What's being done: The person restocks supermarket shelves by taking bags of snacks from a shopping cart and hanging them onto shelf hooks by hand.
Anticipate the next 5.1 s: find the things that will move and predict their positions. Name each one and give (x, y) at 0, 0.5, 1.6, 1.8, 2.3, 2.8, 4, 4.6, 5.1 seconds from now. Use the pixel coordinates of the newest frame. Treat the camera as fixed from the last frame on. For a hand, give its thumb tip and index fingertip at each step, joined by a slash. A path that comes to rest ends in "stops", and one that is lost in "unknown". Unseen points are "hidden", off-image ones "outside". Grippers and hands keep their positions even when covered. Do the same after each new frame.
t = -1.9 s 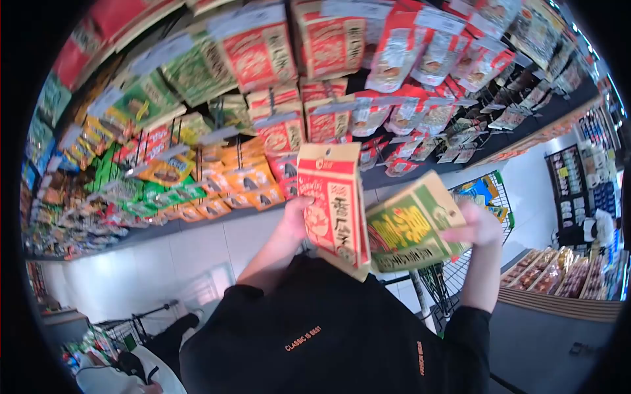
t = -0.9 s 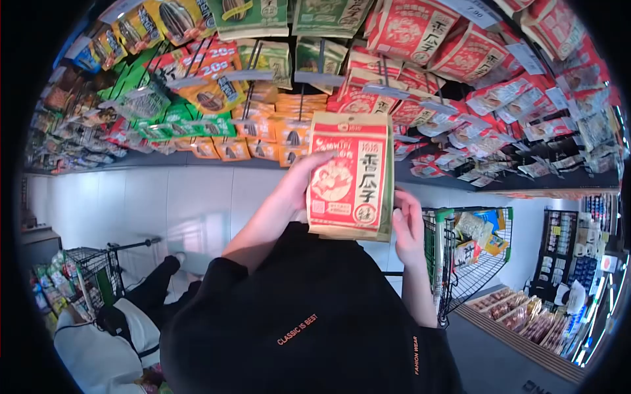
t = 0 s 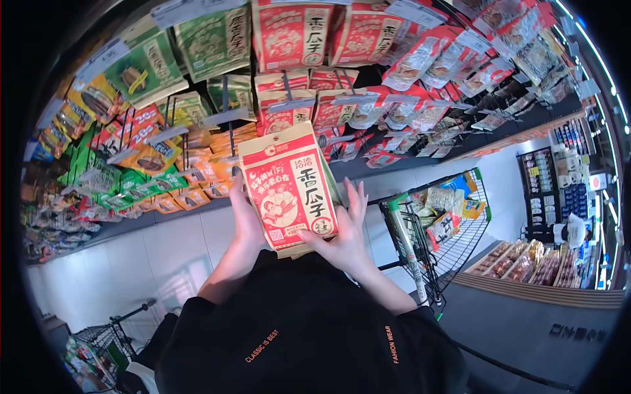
red and tan sunflower seed bags: (289, 189) (320, 170) (379, 118) (384, 118) (391, 111) (381, 86) (398, 87) (393, 88) (380, 84)
green seed bags with yellow lettering: (332, 187) hidden (326, 144) (302, 142) (319, 158) (355, 158) (344, 128) (341, 125) (341, 121)
left hand: (241, 174)/(270, 166) (300, 154)/(315, 153) (317, 144)/(319, 148) (284, 151)/(282, 156) (296, 157)/(294, 164) (342, 153)/(323, 158) (330, 127)/(301, 128) (323, 127)/(294, 124) (326, 123)/(300, 128)
right hand: (305, 232)/(326, 204) (364, 199)/(360, 166) (396, 147)/(398, 120) (397, 148)/(402, 120) (406, 132)/(409, 112) (402, 107)/(402, 90) (408, 92)/(412, 78) (409, 79)/(409, 67) (399, 76)/(400, 65)

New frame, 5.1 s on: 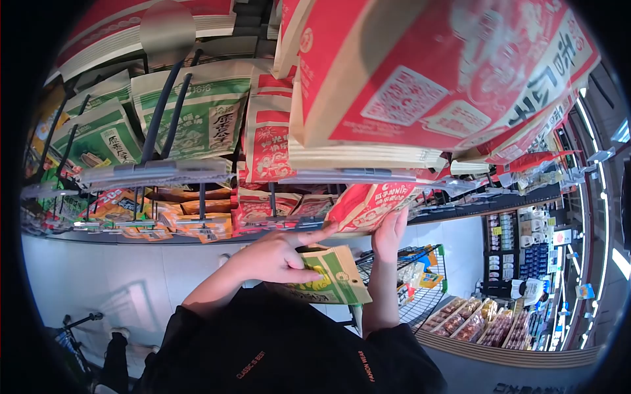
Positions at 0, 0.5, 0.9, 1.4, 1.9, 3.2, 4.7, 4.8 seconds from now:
red and tan sunflower seed bags: (371, 205) (365, 168) (371, 174) (376, 167) (367, 172) stops
green seed bags with yellow lettering: (327, 277) (314, 276) (269, 287) (259, 310) (264, 301) (203, 274) (155, 221) (157, 219)
left hand: (312, 279)/(284, 273) (303, 281)/(295, 283) (256, 293)/(259, 302) (238, 317)/(245, 330) (242, 307)/(252, 322) (167, 271)/(173, 266) (128, 206)/(134, 204) (128, 203)/(134, 201)
right hand: (393, 208)/(398, 190) (387, 208)/(385, 195) (417, 201)/(422, 175) (436, 185)/(429, 158) (436, 191)/(449, 168) (217, 293)/(215, 279) (162, 204)/(162, 207) (165, 203)/(165, 205)

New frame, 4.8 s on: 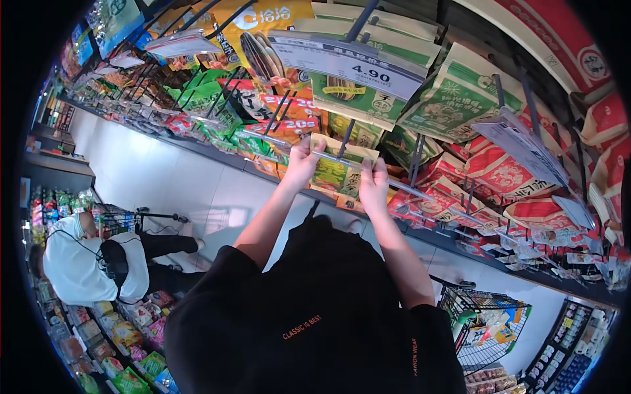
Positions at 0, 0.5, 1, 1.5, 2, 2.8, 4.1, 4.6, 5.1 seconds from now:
green seed bags with yellow lettering: (340, 169) (349, 162) (350, 154) stops
green bags with sunflower seed picture: hidden hidden hidden hidden hidden hidden (485, 349) (462, 330) (456, 329)
left hand: (322, 141)/(327, 142) (327, 136)/(329, 135) (328, 124)/(324, 131) (313, 181)/(315, 179) (341, 157)/(349, 143) (370, 133)/(352, 129) (479, 343)/(476, 337) (452, 322)/(456, 312) (451, 323)/(447, 318)
right hand: (366, 159)/(362, 161) (367, 156)/(369, 154) (366, 147)/(371, 147) (367, 233)/(372, 230) (401, 288)/(402, 285) (436, 352)/(437, 346) (466, 370)/(461, 367) (452, 348)/(448, 342) (448, 333)/(441, 335)

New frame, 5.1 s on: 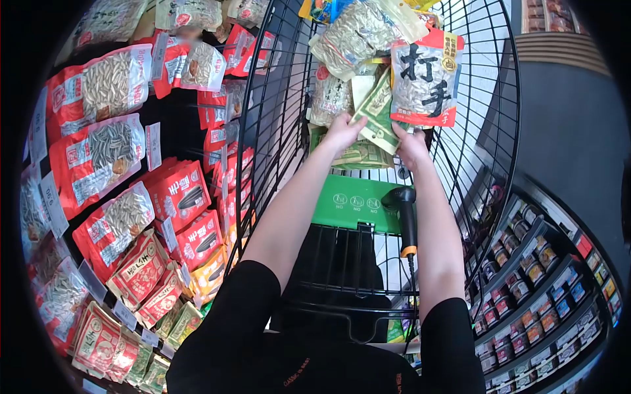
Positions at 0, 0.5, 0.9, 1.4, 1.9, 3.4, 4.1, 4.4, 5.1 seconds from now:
green bags with sunflower seed picture: (382, 111) (387, 110) (382, 128) (414, 244) (381, 371) outside (210, 387) (207, 376) (197, 379)
olive green seed bags: (357, 153) (351, 157) (340, 159) (344, 172) (333, 168) hidden hidden hidden hidden
left hand: (367, 121)/(361, 124) (368, 177)/(364, 149) (354, 170)/(356, 157) (350, 184)/(342, 168) (342, 186)/(339, 166) outside/(207, 386) (220, 385)/(206, 374) (213, 369)/(207, 359) (202, 367)/(196, 359)
right hand: (395, 123)/(406, 125) (399, 133)/(399, 136) (388, 137)/(391, 144) (460, 228)/(445, 226) (454, 379)/(440, 361) outside/(191, 389) (211, 384)/(198, 375) (207, 374)/(195, 365) (184, 378)/(181, 359)

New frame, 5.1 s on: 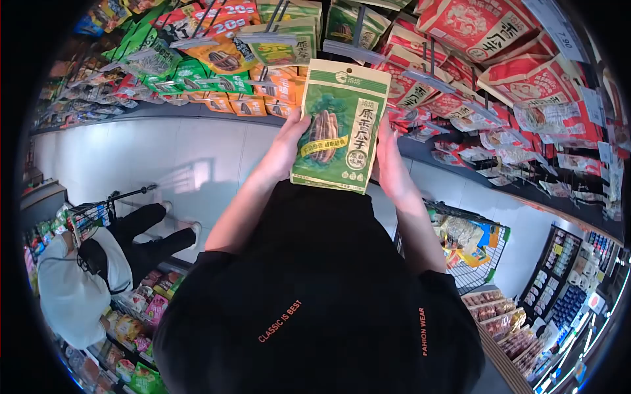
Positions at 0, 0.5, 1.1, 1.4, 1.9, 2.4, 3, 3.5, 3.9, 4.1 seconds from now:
green bags with sunflower seed picture: (339, 126) (353, 143) (343, 123) (340, 109) (339, 94) (336, 83) (336, 76) (328, 64) (333, 59) (333, 57)
left hand: (310, 118)/(322, 107) (335, 138)/(336, 129) (333, 114)/(335, 106) (327, 102)/(328, 94) (324, 89)/(323, 75) (325, 78)/(324, 68) (323, 73)/(324, 67) (312, 63)/(307, 59) (317, 66)/(313, 63) (322, 64)/(318, 56)
right hand: (398, 130)/(379, 107) (384, 153)/(386, 123) (363, 132)/(370, 107) (354, 114)/(364, 99) (354, 100)/(365, 83) (362, 89)/(372, 74) (363, 91)/(376, 74) (339, 87)/(364, 77) (345, 90)/(364, 79) (345, 89)/(366, 75)

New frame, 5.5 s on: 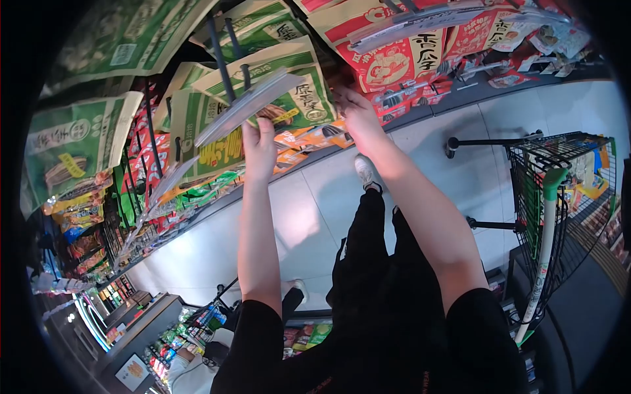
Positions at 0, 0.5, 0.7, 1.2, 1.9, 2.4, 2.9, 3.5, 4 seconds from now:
green bags with sunflower seed picture: (276, 94) (284, 84) (285, 81) (296, 79) (278, 88) (290, 85) (290, 85) (290, 85) hidden
red and white seed bag with black characters: hidden hidden hidden hidden hidden hidden (591, 281) (550, 213) (545, 200)
left hand: (262, 117)/(262, 107) (279, 110)/(270, 96) (280, 107)/(270, 94) (287, 109)/(282, 95) (278, 133)/(266, 121) (345, 200)/(336, 201) (528, 258)/(525, 255) (575, 273)/(572, 272) (558, 217)/(552, 203)
right hand: (341, 94)/(330, 89) (359, 118)/(355, 97) (355, 120)/(354, 96) (343, 149)/(355, 111) (330, 207)/(323, 172) (391, 255)/(390, 238) (571, 308)/(574, 297) (557, 230)/(555, 230) (542, 212)/(543, 211)

